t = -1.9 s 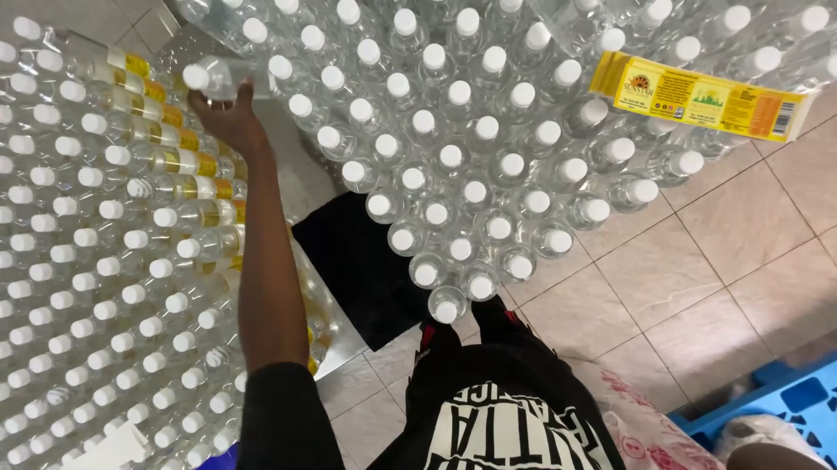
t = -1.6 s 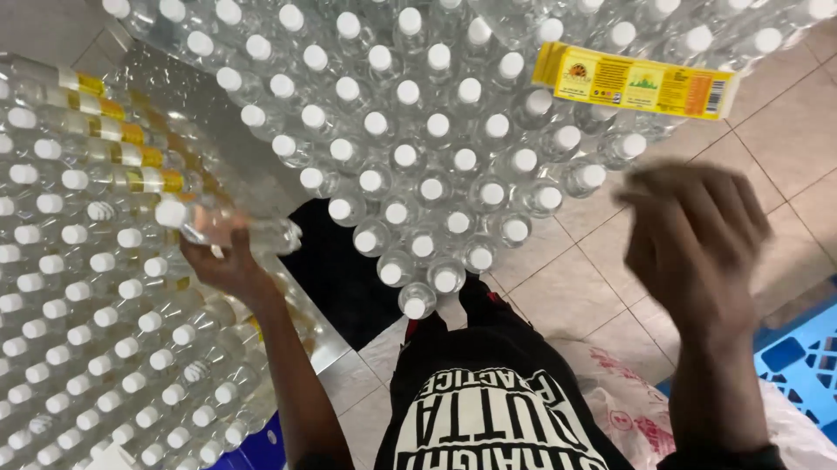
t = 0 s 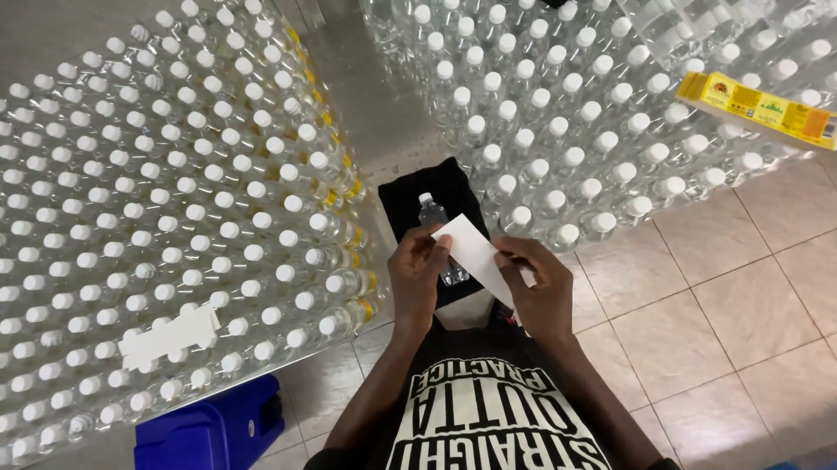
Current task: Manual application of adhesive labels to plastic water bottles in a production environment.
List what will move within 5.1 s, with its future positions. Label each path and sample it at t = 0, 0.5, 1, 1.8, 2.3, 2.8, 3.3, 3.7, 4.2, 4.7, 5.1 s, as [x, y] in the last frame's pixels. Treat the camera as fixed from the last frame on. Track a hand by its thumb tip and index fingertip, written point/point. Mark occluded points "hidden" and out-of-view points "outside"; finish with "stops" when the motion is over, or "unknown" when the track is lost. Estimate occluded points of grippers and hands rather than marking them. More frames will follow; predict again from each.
yellow adhesive label with white reverse: [476, 256] [484, 273] [445, 237] [509, 231] [451, 260] [470, 246] [450, 271] [434, 276] [411, 255] [441, 263] [447, 262]
white label backing paper: [473, 253] [482, 268] [463, 243] [494, 243] [449, 265] [205, 315] [173, 336] stops
left hand: [450, 239]/[446, 228] [463, 258]/[467, 251] [415, 236]/[418, 231] [462, 260]/[469, 239] [430, 258]/[443, 243] [134, 345]/[143, 322] [99, 363]/[87, 348] [425, 321]/[412, 271] [402, 271]/[386, 250] [418, 268]/[419, 263] [429, 264]/[426, 267]
right hand: [495, 256]/[497, 239] [470, 271]/[476, 250] [516, 271]/[519, 262] [527, 227]/[523, 225] [466, 267]/[461, 261] [516, 252]/[523, 256] [491, 266]/[487, 261] [463, 274]/[454, 269] [427, 311]/[420, 318] [463, 265]/[464, 268] [462, 258]/[471, 257]

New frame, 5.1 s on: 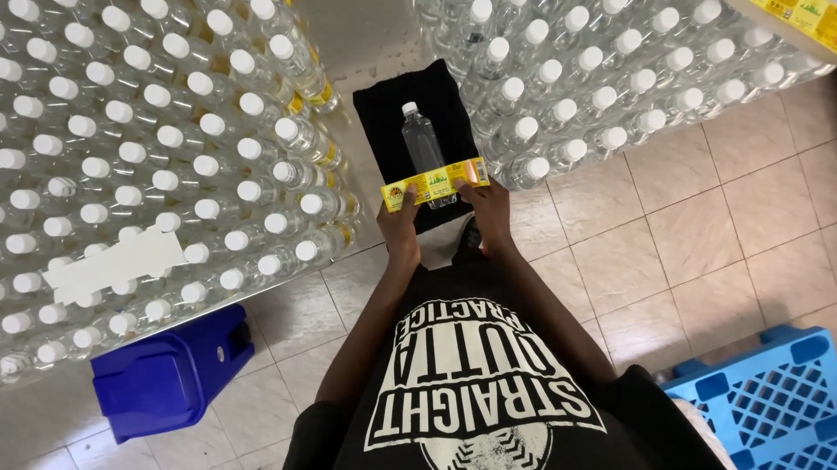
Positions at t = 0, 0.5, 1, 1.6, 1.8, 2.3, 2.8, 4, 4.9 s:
clear water bottle with white cap: [426, 155] [426, 155] [426, 155] [426, 155] [426, 155] [424, 155] [423, 155] [392, 181] [477, 155]
yellow adhesive label with white reverse: [434, 183] [433, 177] [433, 179] [433, 179] [433, 180] [430, 174] [447, 188] [446, 201] [435, 185]
left hand: [414, 185]/[409, 189] [414, 180]/[409, 183] [412, 182]/[409, 185] [413, 182]/[409, 186] [416, 181]/[412, 186] [417, 174]/[412, 180] [372, 176]/[358, 154] [412, 161]/[366, 142] [473, 204]/[429, 146]
right hand: [453, 178]/[461, 177] [450, 175]/[456, 173] [450, 175]/[459, 169] [448, 176]/[456, 171] [444, 176]/[455, 170] [439, 166]/[447, 166] [450, 191]/[448, 172] [425, 210]/[423, 152] [452, 190]/[488, 139]

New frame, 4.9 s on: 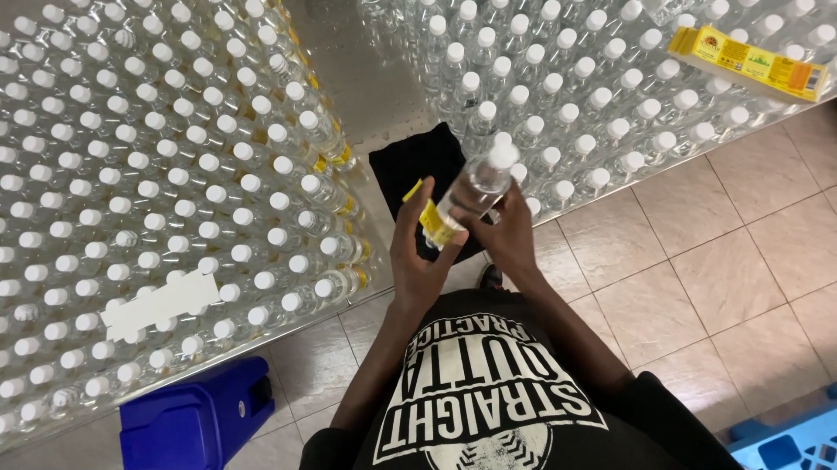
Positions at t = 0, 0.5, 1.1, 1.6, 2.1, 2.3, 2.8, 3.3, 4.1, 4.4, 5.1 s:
clear water bottle with white cap: [471, 193] [489, 221] [473, 272] [406, 196] [335, 165] stops
yellow adhesive label with white reverse: [434, 219] [446, 211] [433, 240] [391, 212] [344, 184] hidden hidden hidden hidden hidden [354, 177]
clear water bottle with white cap: hidden hidden hidden hidden hidden hidden hidden hidden [419, 167] [434, 212] [444, 205]
left hand: [467, 233]/[425, 185] [442, 248]/[439, 206] [412, 265]/[423, 224] [368, 291]/[381, 270] [359, 315]/[377, 300] [365, 307]/[382, 293] [380, 307]/[394, 289] [391, 310]/[397, 290] [392, 328]/[421, 320] [398, 328]/[433, 323] [462, 299]/[477, 298]
right hand: [450, 224]/[482, 181] [458, 248]/[481, 186] [464, 288]/[456, 252] [393, 220]/[407, 173] [339, 182]/[339, 140] [351, 184]/[348, 156] [371, 87]/[365, 67] outside [405, 148]/[430, 120] [410, 194]/[421, 170] [651, 94]/[650, 68]

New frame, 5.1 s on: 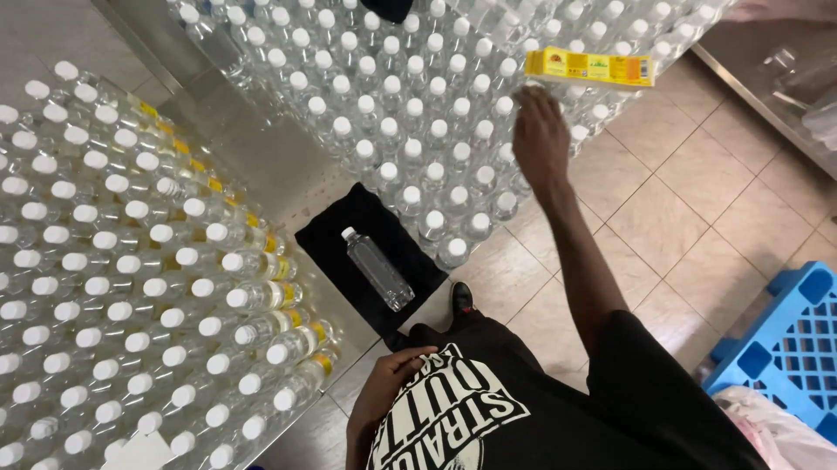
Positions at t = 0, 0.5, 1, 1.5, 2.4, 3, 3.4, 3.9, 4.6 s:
yellow adhesive label with white reverse: [592, 67] [594, 62] [577, 75] [435, 248] [421, 275] [422, 284] [429, 249] [416, 285] [373, 278]
white label backing paper: hidden hidden [563, 84] [421, 248] [428, 264] [432, 290] [424, 262] [399, 296] [133, 465]
right hand: [522, 116]/[512, 96] [581, 80]/[571, 71] [578, 85]/[573, 71] [443, 237]/[431, 223] [439, 247]/[441, 249] [441, 264]/[435, 247] [449, 240]/[440, 236] [407, 296]/[393, 289] [428, 254]/[426, 244]

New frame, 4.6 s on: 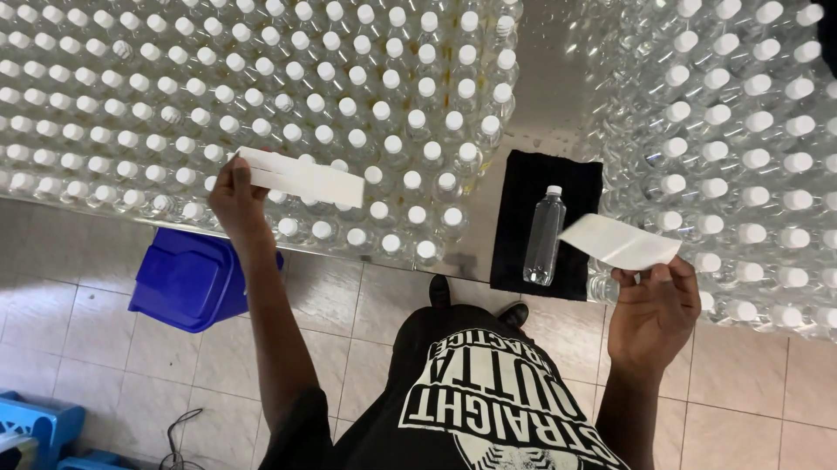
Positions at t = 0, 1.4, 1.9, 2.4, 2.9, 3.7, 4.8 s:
yellow adhesive label with white reverse: [621, 243] [575, 237] [551, 253] [539, 258] [538, 257] [534, 259] [564, 261]
white label backing paper: [301, 178] [277, 177] stops
left hand: [245, 164]/[254, 153] [550, 235]/[538, 211] [526, 243]/[518, 241] [516, 251]/[507, 249] [516, 251]/[506, 249] [516, 254]/[508, 255] [562, 211]/[526, 173]
right hand: [660, 271]/[668, 263] [558, 292]/[544, 283] [580, 259]/[575, 260] [564, 260]/[565, 263] [562, 258]/[565, 261] [555, 259]/[559, 263] [558, 280]/[597, 241]

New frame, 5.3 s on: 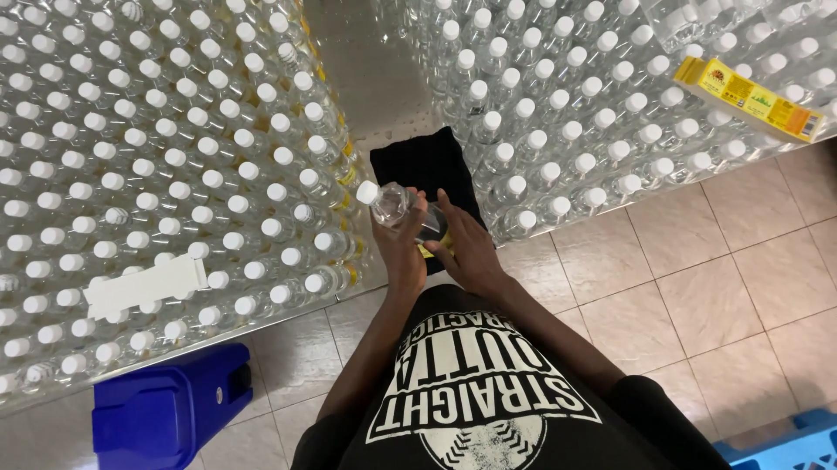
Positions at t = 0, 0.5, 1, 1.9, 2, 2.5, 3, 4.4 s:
clear water bottle with white cap: [403, 213] [431, 220] [521, 193] [419, 229] [399, 214] [359, 194] [355, 181] [362, 179]
yellow adhesive label with white reverse: [435, 244] [435, 254] [455, 197] [397, 238] [383, 225] hidden hidden hidden
left hand: [423, 200]/[393, 185] [463, 228]/[432, 183] [476, 245]/[456, 212] [429, 284]/[398, 257] [428, 292]/[404, 267] [421, 293]/[405, 273] [420, 283]/[409, 265] [427, 302]/[429, 284]
right hand: [426, 243]/[441, 195] [441, 260]/[456, 207] [476, 212]/[510, 186] [404, 256]/[409, 209] [387, 239]/[395, 197] [351, 209]/[361, 172] [347, 204]/[362, 159] [364, 47]/outside

